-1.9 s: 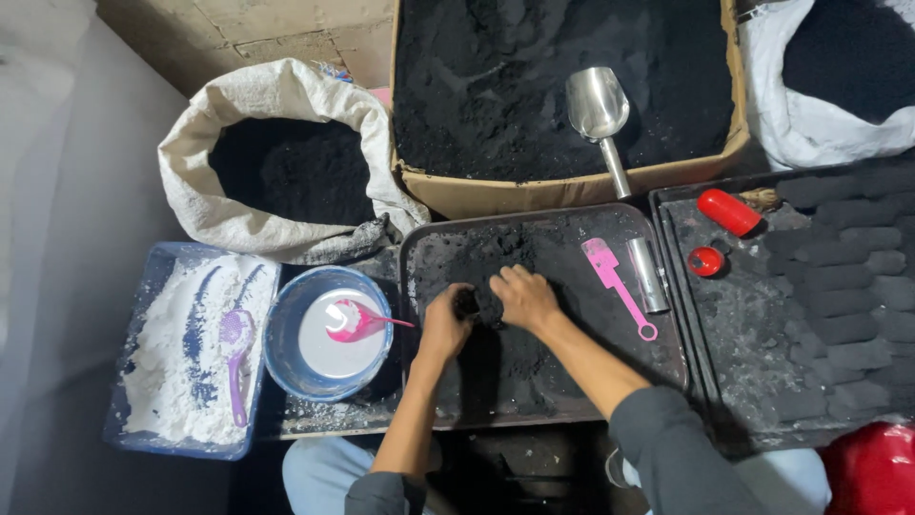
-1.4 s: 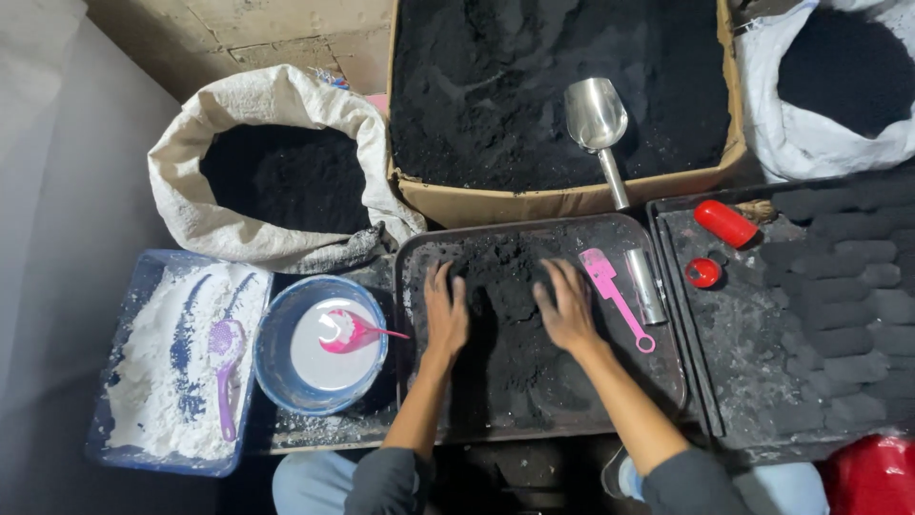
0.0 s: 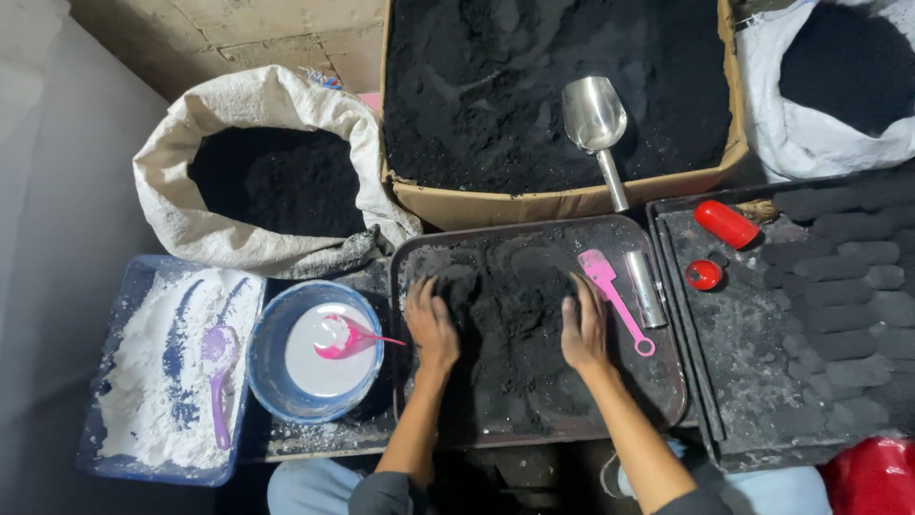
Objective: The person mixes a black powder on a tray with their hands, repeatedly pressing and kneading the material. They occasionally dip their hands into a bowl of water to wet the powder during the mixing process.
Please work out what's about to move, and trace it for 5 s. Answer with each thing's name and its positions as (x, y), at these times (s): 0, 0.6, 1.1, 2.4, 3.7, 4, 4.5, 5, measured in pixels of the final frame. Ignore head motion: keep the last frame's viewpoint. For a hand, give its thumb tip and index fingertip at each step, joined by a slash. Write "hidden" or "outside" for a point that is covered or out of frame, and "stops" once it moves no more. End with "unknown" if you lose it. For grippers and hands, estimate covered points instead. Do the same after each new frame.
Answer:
left hand: (435, 299)/(434, 278) (514, 334)/(520, 298) (507, 288)/(497, 304) (512, 311)/(506, 291) (489, 320)/(489, 288) (481, 317)/(475, 290) (466, 281)/(475, 262) (505, 326)/(502, 293)
right hand: (569, 301)/(571, 275) (524, 343)/(523, 306) (510, 285)/(523, 303) (510, 306)/(508, 293) (496, 332)/(497, 297) (492, 305)/(495, 286) (535, 266)/(519, 251) (517, 325)/(505, 296)

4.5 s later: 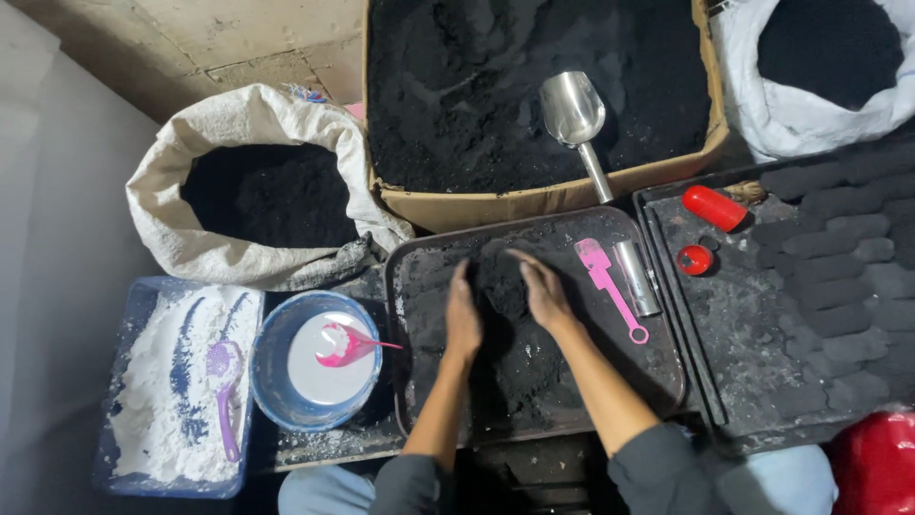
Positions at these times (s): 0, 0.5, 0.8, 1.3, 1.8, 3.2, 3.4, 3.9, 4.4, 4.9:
left hand: (456, 282)/(466, 263) (498, 323)/(494, 291) (494, 294)/(489, 311) (461, 309)/(466, 301) (491, 327)/(476, 297) (480, 330)/(480, 330) stops
right hand: (525, 263)/(508, 249) (510, 322)/(496, 294) (496, 285)/(508, 300) (544, 325)/(534, 312) (537, 325)/(525, 315) (528, 334)/(529, 315) (538, 331)/(533, 323) (534, 322)/(531, 311) (545, 287)/(545, 286) (535, 290)/(533, 284)

